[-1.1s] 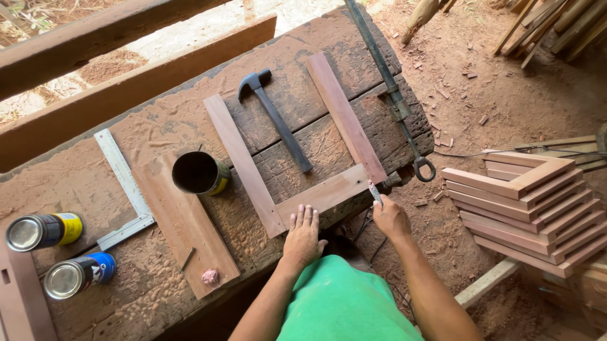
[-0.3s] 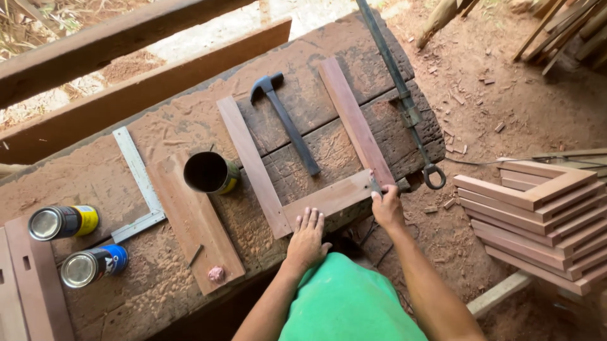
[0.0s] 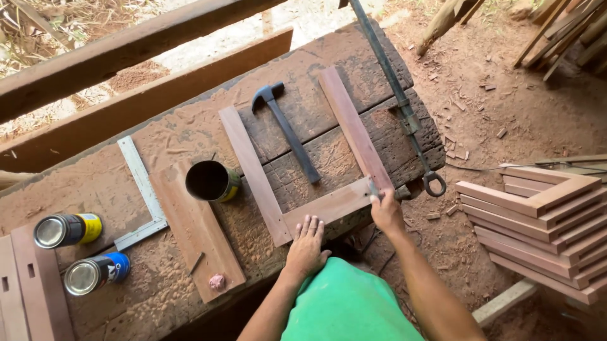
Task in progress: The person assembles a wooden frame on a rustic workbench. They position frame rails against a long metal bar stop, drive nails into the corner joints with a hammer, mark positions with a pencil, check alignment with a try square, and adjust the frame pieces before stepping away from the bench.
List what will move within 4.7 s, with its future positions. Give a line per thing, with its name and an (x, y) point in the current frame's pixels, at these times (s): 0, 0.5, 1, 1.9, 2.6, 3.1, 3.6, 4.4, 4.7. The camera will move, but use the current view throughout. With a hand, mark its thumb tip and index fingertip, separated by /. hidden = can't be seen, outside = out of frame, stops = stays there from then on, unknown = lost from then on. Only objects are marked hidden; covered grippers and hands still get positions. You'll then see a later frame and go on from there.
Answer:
long thin metal blade: (375, 191) (385, 204) (378, 205) (372, 209) (385, 198) (378, 205) (384, 207) (374, 200) (379, 198)
right hand: (371, 197)/(379, 192) (385, 214)/(382, 200) (382, 217)/(375, 209) (378, 216)/(370, 208) (391, 207)/(384, 201) (380, 209)/(375, 201) (386, 213)/(378, 203) (383, 211)/(375, 203) (387, 207)/(377, 199)

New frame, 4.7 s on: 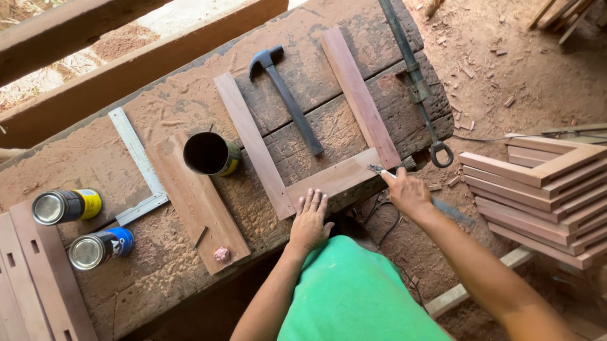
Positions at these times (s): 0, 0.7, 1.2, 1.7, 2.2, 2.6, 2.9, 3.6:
long thin metal blade: (385, 174) (394, 182) (377, 179) (375, 178) (379, 182) (343, 184) (312, 189) (205, 243)
left hand: (333, 227)/(324, 197) (333, 227)/(325, 196) (332, 227)/(325, 196) (332, 227)/(324, 196) (332, 225)/(323, 195) (345, 228)/(331, 197) (329, 228)/(332, 232) (189, 276)/(182, 266)
right hand: (394, 183)/(384, 175) (396, 189)/(390, 178) (382, 193)/(377, 184) (381, 188)/(375, 179) (384, 188)/(377, 180) (352, 190)/(342, 182) (317, 183)/(306, 175) (366, 221)/(365, 212)

